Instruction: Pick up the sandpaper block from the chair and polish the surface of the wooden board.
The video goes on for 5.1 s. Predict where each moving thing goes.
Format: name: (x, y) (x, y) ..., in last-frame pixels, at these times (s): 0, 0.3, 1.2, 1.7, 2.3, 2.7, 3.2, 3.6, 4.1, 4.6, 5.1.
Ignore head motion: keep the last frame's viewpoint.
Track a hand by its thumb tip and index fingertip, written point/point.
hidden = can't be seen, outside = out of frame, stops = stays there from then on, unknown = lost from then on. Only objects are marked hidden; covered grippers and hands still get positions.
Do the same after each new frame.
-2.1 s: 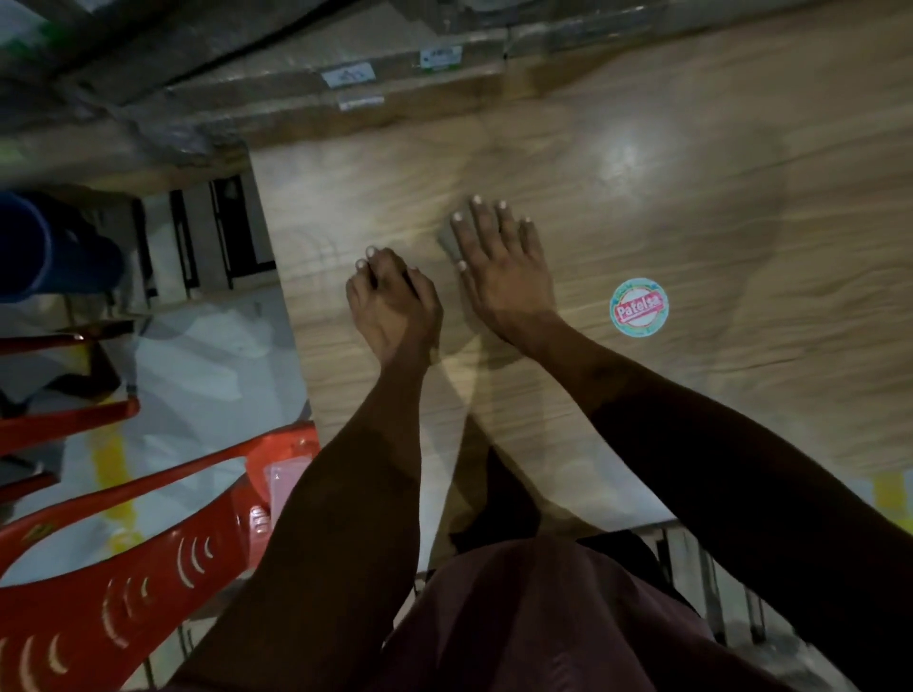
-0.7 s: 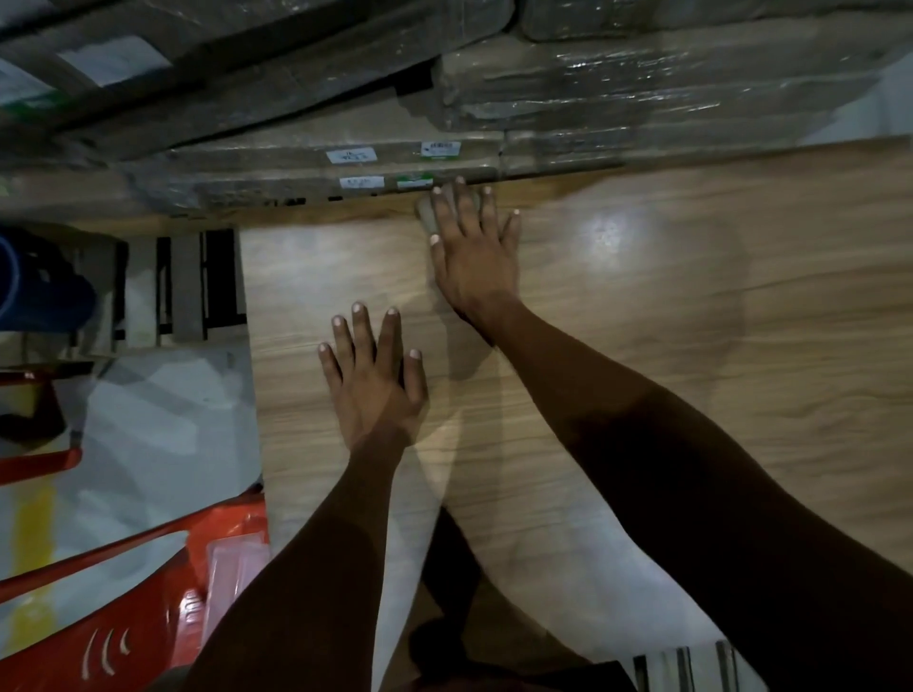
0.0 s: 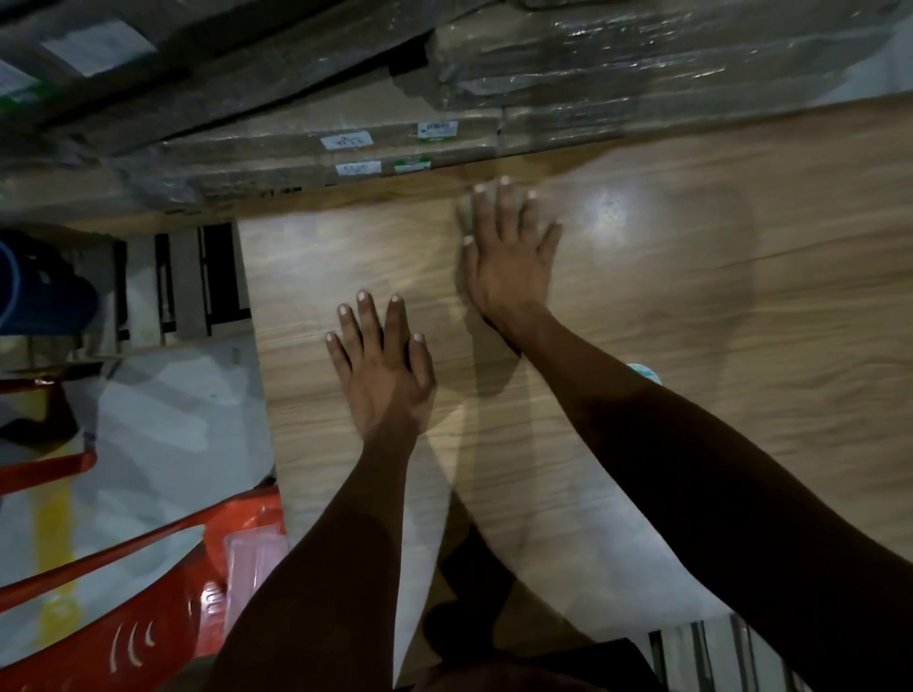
grey sandpaper block: (488, 213) (510, 239) (532, 323) (565, 353) (532, 399) (543, 415) (547, 418) (553, 420) (557, 443) (602, 469) (592, 508)
left hand: (410, 335)/(389, 297) (411, 335)/(388, 298) (413, 337)/(387, 302) (413, 339)/(388, 303) (415, 340)/(389, 304) (416, 337)/(391, 304) (474, 469)/(445, 423) stops
right hand: (474, 237)/(489, 191) (494, 265)/(515, 221) (520, 352)/(539, 307) (548, 373)/(579, 336) (523, 430)/(543, 383) (530, 446)/(549, 397) (525, 446)/(551, 400) (538, 441)/(559, 396) (546, 465)/(567, 419) (589, 486)/(622, 448) (574, 525)/(604, 481)

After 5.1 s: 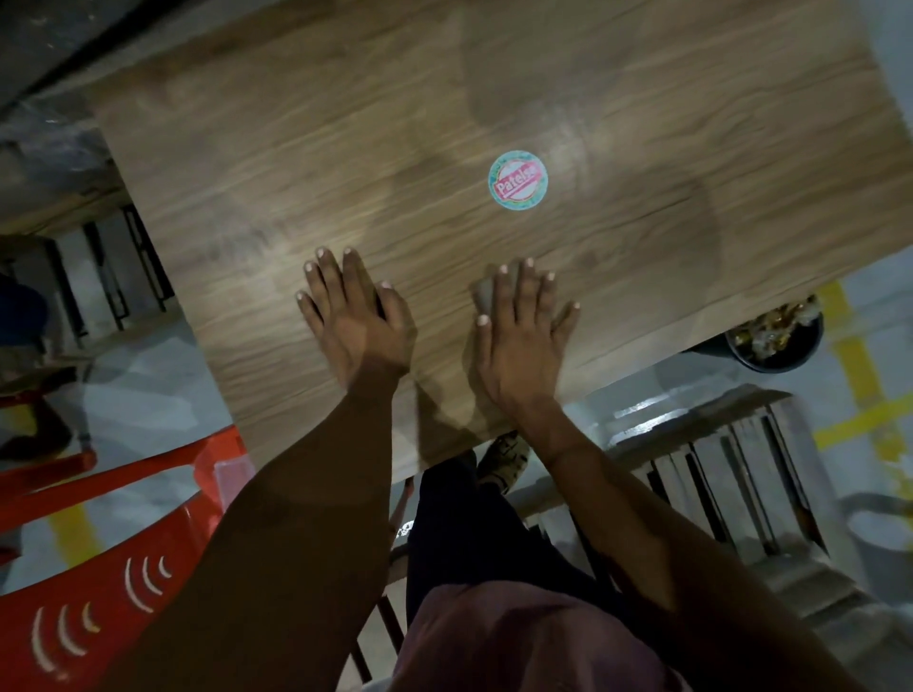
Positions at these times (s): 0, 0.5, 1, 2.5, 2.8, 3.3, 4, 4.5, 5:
grey sandpaper block: (502, 298) (494, 352) (546, 367) (540, 303) (567, 268) (518, 240) (502, 158) (476, 116) (484, 59)
left hand: (377, 287)/(342, 253) (381, 288)/(345, 254) (380, 290)/(344, 256) (486, 336)/(432, 295) (483, 334)/(432, 283) (428, 212)/(396, 205) (432, 192)/(394, 157) (431, 190)/(396, 154) (416, 164)/(379, 153)
right hand: (488, 317)/(509, 271) (485, 375)/(494, 323) (536, 385)/(556, 340) (526, 328)/(541, 278) (547, 290)/(574, 244) (514, 268)/(512, 218) (488, 182)/(501, 132) (473, 139)/(468, 90) (477, 82)/(488, 39)

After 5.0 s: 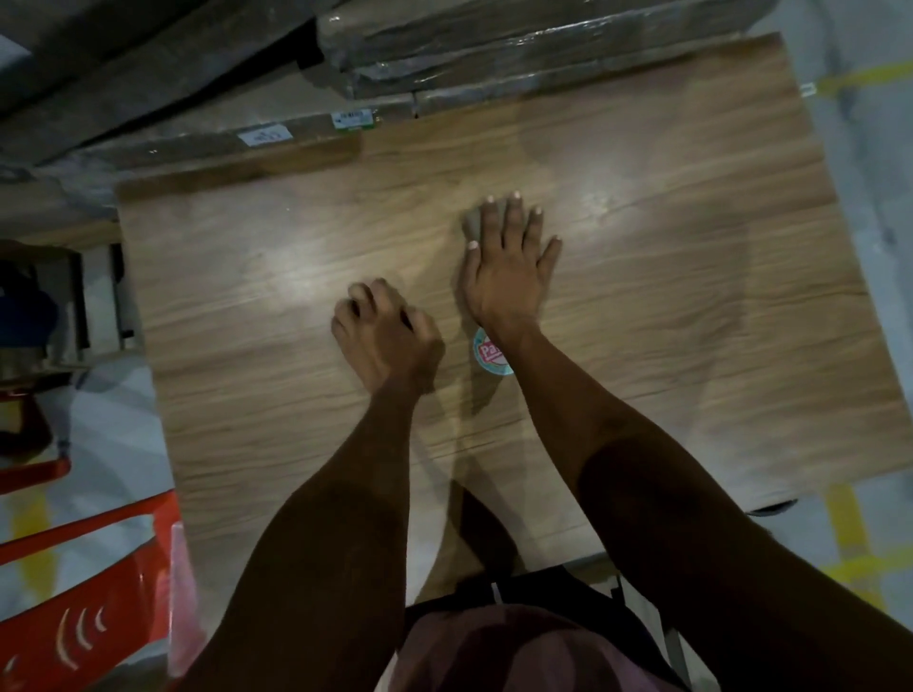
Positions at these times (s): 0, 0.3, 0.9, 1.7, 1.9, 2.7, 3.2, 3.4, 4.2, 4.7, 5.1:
grey sandpaper block: (489, 227) (487, 226) (454, 158) (482, 130) (515, 128) (514, 215) (522, 265) (556, 281) (547, 337) (550, 337) (557, 332)
left hand: (407, 316)/(376, 295) (400, 257)/(373, 220) (400, 255)/(370, 219) (400, 254)/(370, 216) (401, 255)/(370, 217) (400, 256)/(371, 217) (401, 253)/(370, 218) (400, 254)/(370, 219) (413, 259)/(372, 225) (474, 367)/(444, 321) (474, 363)/(443, 320)
right hand: (479, 248)/(497, 208) (476, 244)/(495, 204) (446, 174)/(461, 132) (469, 148)/(484, 106) (499, 141)/(527, 109) (498, 238)/(521, 196) (514, 289)/(532, 244) (537, 302)/(564, 262) (527, 362)/(545, 316) (530, 356)/(551, 312) (533, 359)/(565, 316)

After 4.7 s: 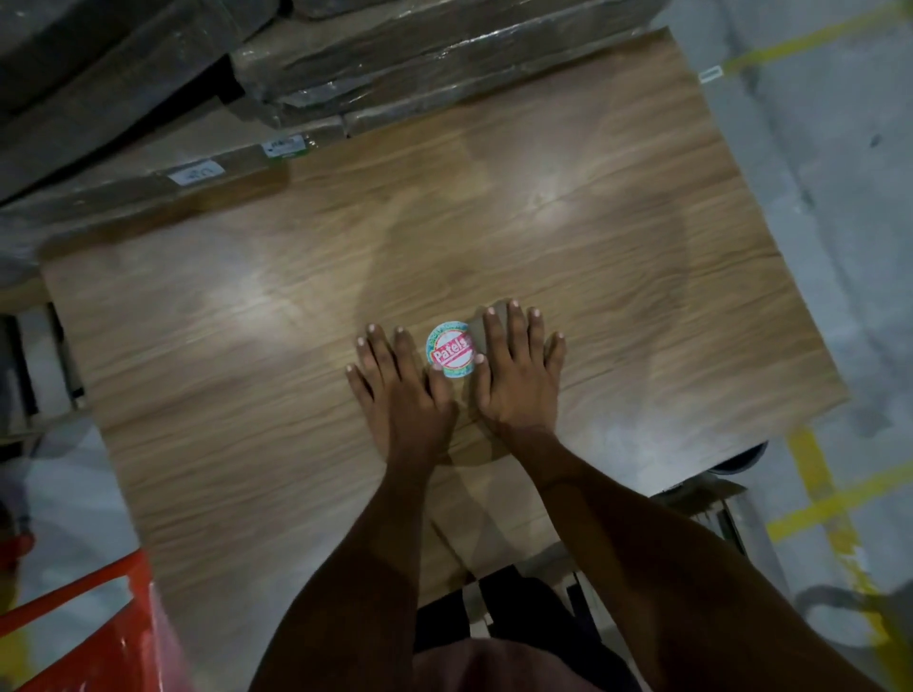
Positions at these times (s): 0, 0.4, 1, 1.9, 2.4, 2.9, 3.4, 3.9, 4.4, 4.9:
grey sandpaper block: (499, 334) (505, 329) (536, 339) (531, 388) (522, 437) (557, 461) (602, 485) (609, 469) (591, 430) (568, 385)
right hand: (483, 356)/(497, 310) (486, 358)/(511, 312) (521, 358)/(547, 318) (515, 411)/(536, 368) (512, 460)/(527, 412) (548, 487)/(563, 439) (583, 504)/(613, 463) (589, 488)/(620, 450) (573, 452)/(599, 411) (553, 404)/(577, 362)

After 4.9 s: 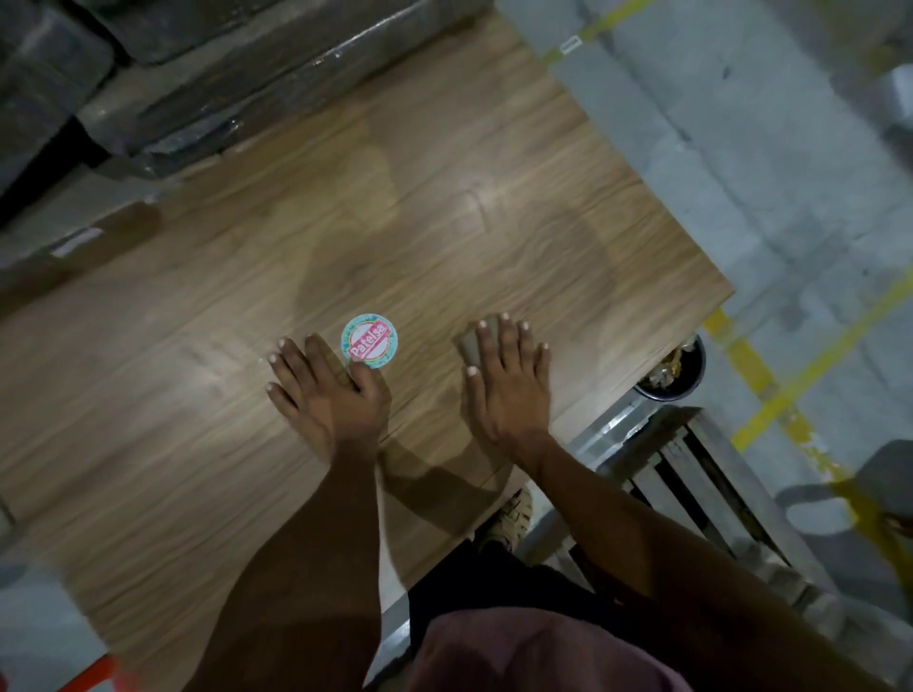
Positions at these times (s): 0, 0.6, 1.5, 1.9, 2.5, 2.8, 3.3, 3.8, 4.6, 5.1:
grey sandpaper block: (485, 347) (421, 305) (407, 210) (382, 191) (342, 168) (337, 158) (328, 132) (359, 113) (376, 143) (426, 154)
left hand: (352, 365)/(306, 342) (352, 371)/(309, 345) (360, 283)/(326, 260) stops
right hand: (475, 368)/(488, 323) (419, 337)/(413, 291) (405, 231)/(406, 192) (380, 213)/(380, 174) (348, 191)/(338, 152) (342, 181)/(341, 156) (331, 153)/(329, 120) (357, 133)/(359, 102) (383, 166)/(379, 131) (423, 174)/(429, 138)

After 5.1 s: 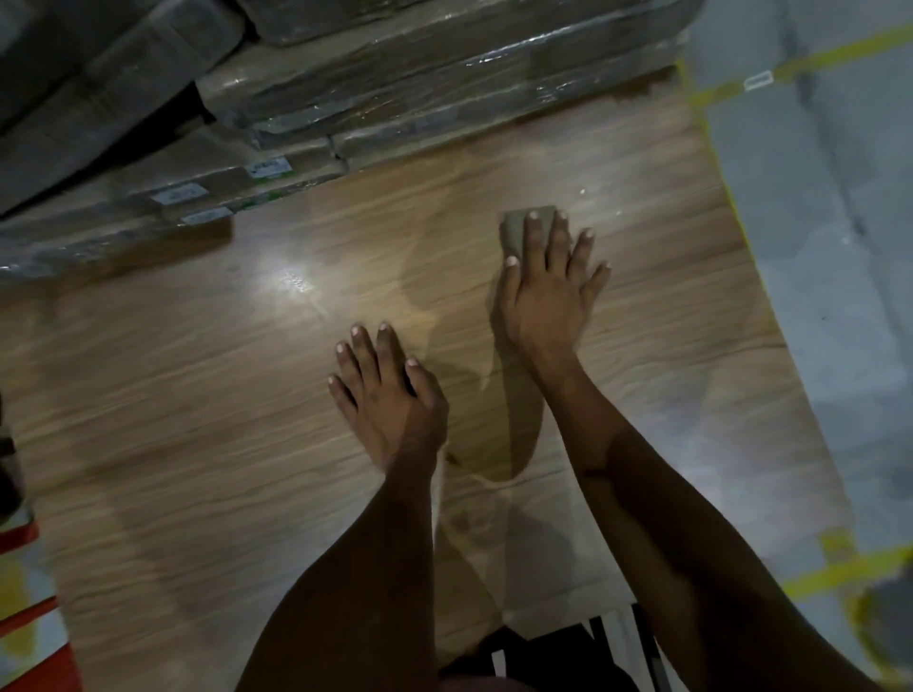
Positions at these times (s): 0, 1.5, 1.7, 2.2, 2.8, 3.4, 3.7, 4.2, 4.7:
grey sandpaper block: (529, 237) (589, 384) (580, 385) (578, 383) (599, 390) (548, 439) (610, 441) (575, 485) (595, 526)
left hand: (408, 365)/(377, 327) (407, 365)/(375, 329) (409, 366)/(377, 329) (499, 434)/(463, 395) (488, 430)/(462, 391) stops
right hand: (517, 261)/(539, 219) (575, 409)/(601, 366) (568, 414)/(589, 367) (562, 414)/(584, 367) (587, 417)/(610, 374) (539, 469)/(551, 419) (590, 470)/(616, 426) (562, 523)/(576, 467) (593, 559)/(608, 505)

